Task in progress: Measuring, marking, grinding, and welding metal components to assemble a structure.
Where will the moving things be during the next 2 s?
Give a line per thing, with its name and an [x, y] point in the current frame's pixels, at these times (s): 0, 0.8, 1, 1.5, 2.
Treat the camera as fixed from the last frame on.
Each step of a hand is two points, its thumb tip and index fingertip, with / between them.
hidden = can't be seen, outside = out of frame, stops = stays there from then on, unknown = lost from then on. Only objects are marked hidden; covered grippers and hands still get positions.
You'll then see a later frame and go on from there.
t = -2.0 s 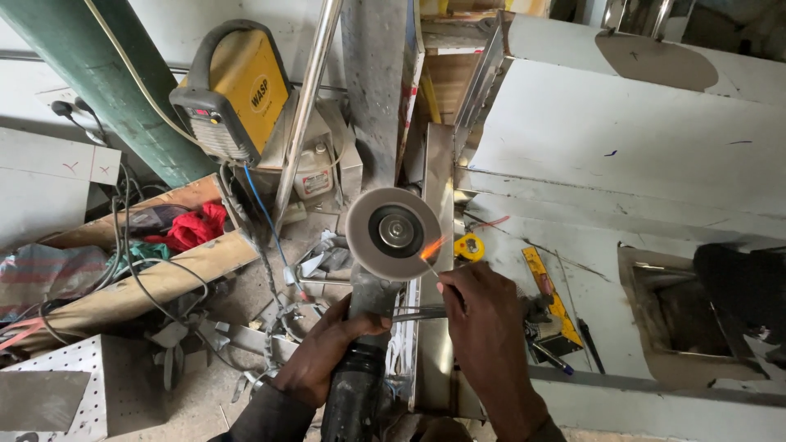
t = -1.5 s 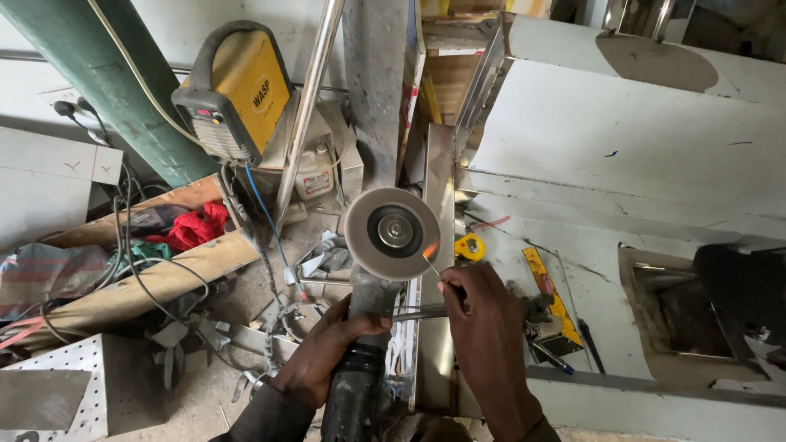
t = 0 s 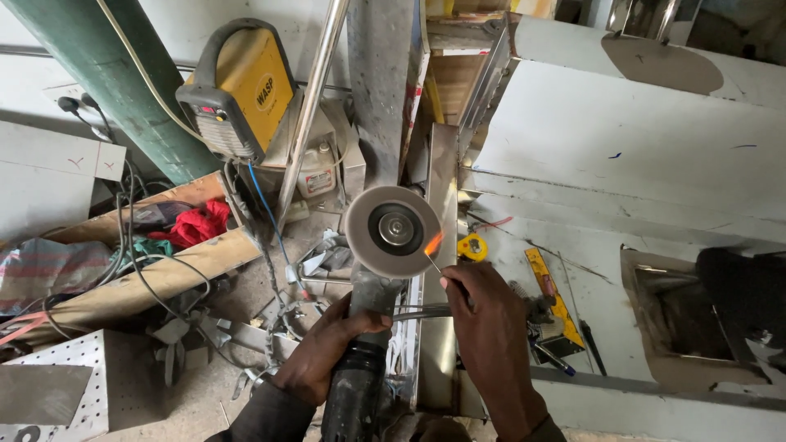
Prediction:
angle grinder: [373, 300] [369, 303] [366, 305] [355, 312] [326, 232]
thin tungsten electrode: [437, 269] [432, 269] [430, 271] [418, 283] [390, 332]
left hand: [384, 322]/[386, 303] [382, 326]/[383, 308] [378, 328]/[381, 313] [370, 336]/[372, 319] [338, 217]/[350, 232]
right hand: [446, 284]/[441, 278] [443, 285]/[440, 278] [442, 288]/[437, 284] [433, 294]/[422, 290] [395, 359]/[393, 342]

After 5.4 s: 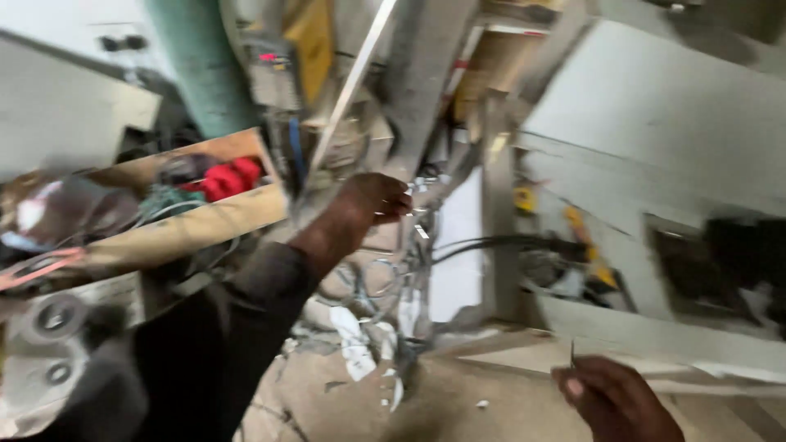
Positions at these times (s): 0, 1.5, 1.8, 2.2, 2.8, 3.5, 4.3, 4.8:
thin tungsten electrode: [572, 356] [618, 130] [647, 119] [694, 101] [745, 90] [731, 97] [731, 118] [733, 114]
small copper collet: hidden hidden hidden [686, 118] [711, 92] [716, 73] [733, 106] [717, 92]
left hand: [387, 183]/[403, 191] [625, 133]/[613, 137] [610, 125]/[592, 127] [693, 108]/[680, 89] [704, 82]/[707, 87] [717, 72]/[717, 68] [754, 97]/[726, 71] [733, 96]/[723, 98]
right hand: [568, 382]/[572, 370] [526, 219]/[533, 220] [572, 177]/[567, 179] [692, 123]/[681, 123] [737, 104]/[711, 107] [755, 115]/[734, 115] [737, 124]/[729, 120] [737, 123]/[735, 138]

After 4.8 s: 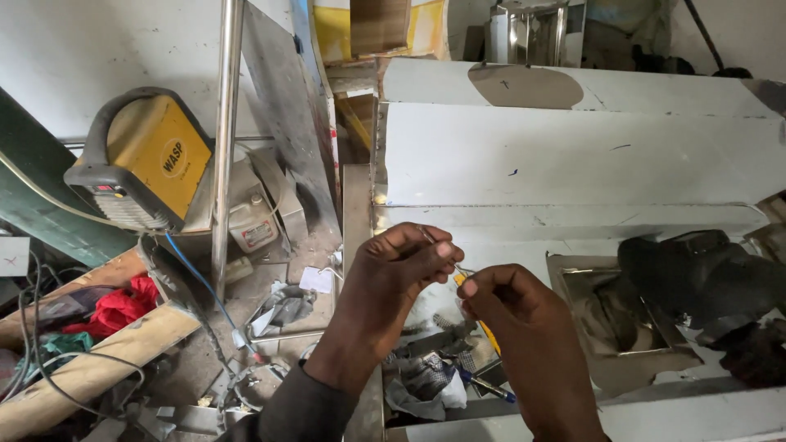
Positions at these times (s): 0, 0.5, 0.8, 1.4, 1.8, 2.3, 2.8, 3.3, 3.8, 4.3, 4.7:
thin tungsten electrode: [459, 270] [462, 282] [438, 288] [368, 327] [365, 328] [364, 328] [364, 325] [396, 279] [431, 245] [408, 291] [409, 298]
small copper collet: [435, 244] hidden hidden hidden hidden hidden hidden [388, 272] [421, 236] hidden hidden
left hand: [451, 250]/[447, 249] [465, 263]/[462, 268] [446, 269]/[445, 275] [368, 327]/[366, 329] [368, 326]/[362, 332] [368, 326]/[362, 332] [366, 327]/[360, 327] [391, 258]/[394, 279] [416, 226]/[419, 229] [357, 283]/[360, 289] [360, 305]/[359, 306]
right hand: [467, 282]/[468, 302] [472, 289]/[469, 298] [447, 298]/[443, 306] [365, 326]/[366, 330] [363, 321]/[363, 332] [359, 329]/[364, 329] [363, 326]/[365, 326] [405, 285]/[403, 282] [444, 251]/[434, 252] [407, 293]/[404, 293] [406, 298]/[401, 299]

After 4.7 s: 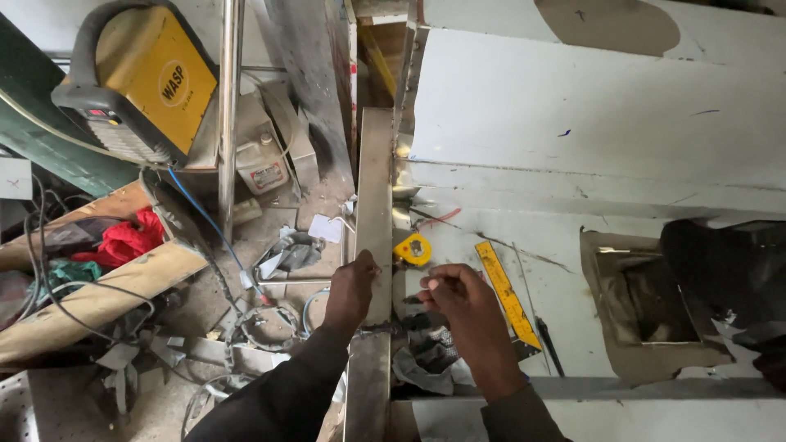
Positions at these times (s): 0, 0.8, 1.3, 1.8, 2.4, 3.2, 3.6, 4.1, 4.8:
thin tungsten electrode: [435, 277] [459, 241] [535, 254] [524, 200] [471, 195] hidden hidden hidden hidden
small copper collet: hidden [454, 239] [537, 257] [530, 206] [475, 197] hidden hidden hidden hidden
TIG welding torch with pink nozzle: [420, 322] [420, 322] [456, 316] [442, 243] [417, 267] [396, 260] [421, 250] [447, 235] [456, 220]
dotted work glove: [430, 351] [430, 351] [430, 351] [430, 351] [430, 351] [430, 351] [430, 351] [430, 351] [454, 335]
left hand: [373, 270]/[373, 271] [453, 235]/[448, 226] [443, 332]/[444, 294] [411, 280]/[407, 306] [392, 305]/[401, 325] [378, 291]/[396, 310] [402, 285]/[406, 311] [420, 268]/[438, 282] [412, 249]/[434, 287]
right hand: [432, 278]/[425, 277] [463, 251]/[459, 244] [553, 260]/[542, 266] [547, 219]/[538, 219] [490, 209]/[484, 207] [506, 273]/[500, 270] [504, 339]/[518, 315] [506, 335]/[499, 328] [446, 356]/[430, 329]

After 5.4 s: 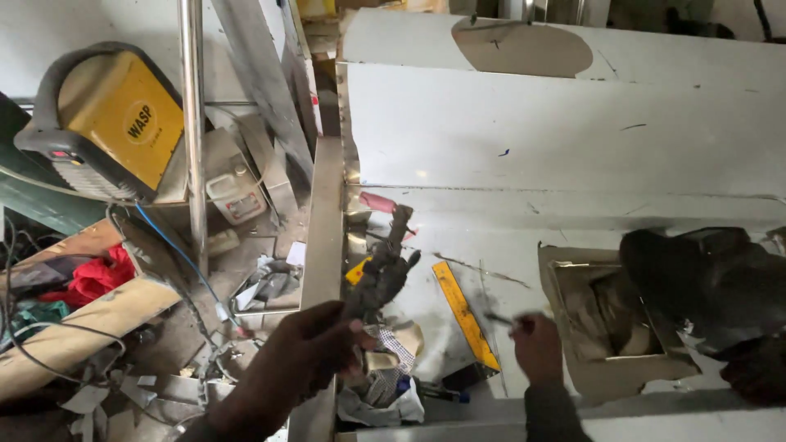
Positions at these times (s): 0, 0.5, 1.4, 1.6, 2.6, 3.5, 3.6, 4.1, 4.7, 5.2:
TIG welding torch with pink nozzle: [379, 280] [379, 301] [357, 298] [360, 299] [351, 321] [326, 264] [335, 268] [289, 283] [294, 286] [306, 280]
long black torch back cap: [506, 322] [449, 240] [411, 237] [405, 232] [397, 247] [306, 147] [339, 164] [227, 153] [233, 148] [249, 145]
left hand: [360, 323]/[369, 337] [358, 351]/[371, 344] [334, 347]/[355, 353] [341, 354]/[354, 365] [328, 383]/[341, 373] [329, 360]/[338, 323] [308, 353]/[318, 319] [154, 233]/[171, 207] [140, 231]/[147, 224] [149, 225]/[155, 202]
right hand: [517, 327]/[514, 322] [486, 245]/[472, 241] [450, 243]/[454, 231] [448, 237]/[449, 225] [438, 232]/[451, 281] [309, 311]/[336, 298] [291, 313]/[308, 278] [258, 327]/[266, 318] [258, 337]/[285, 297] [265, 331]/[304, 265]

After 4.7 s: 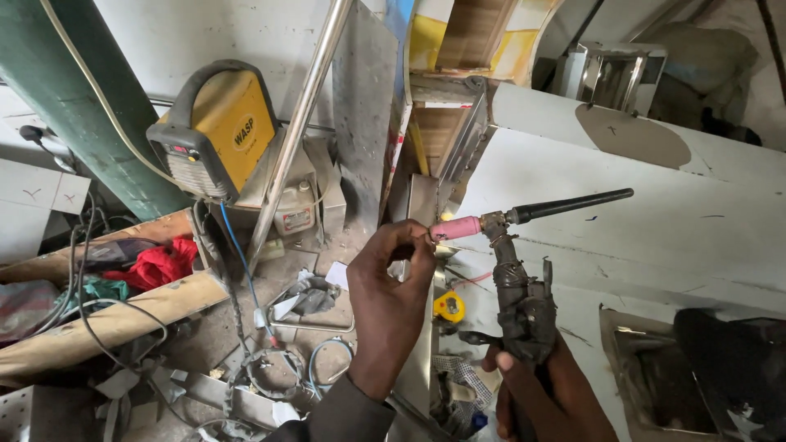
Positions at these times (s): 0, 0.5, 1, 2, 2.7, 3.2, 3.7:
TIG welding torch with pink nozzle: [523, 307] [531, 304] [537, 304] [721, 219] [681, 152] [696, 132] [692, 128]
long black torch back cap: [571, 203] [581, 203] [586, 194] [755, 112] [736, 109] [736, 77] [737, 73]
left hand: [424, 244]/[433, 239] [428, 240]/[427, 222] [465, 231]/[481, 223] [699, 140]/[706, 142] unknown
right hand: [499, 344]/[499, 314] [503, 340]/[512, 291] [548, 339]/[535, 283] outside [667, 165]/[701, 133] [691, 147]/[709, 105] [691, 144]/[705, 97]

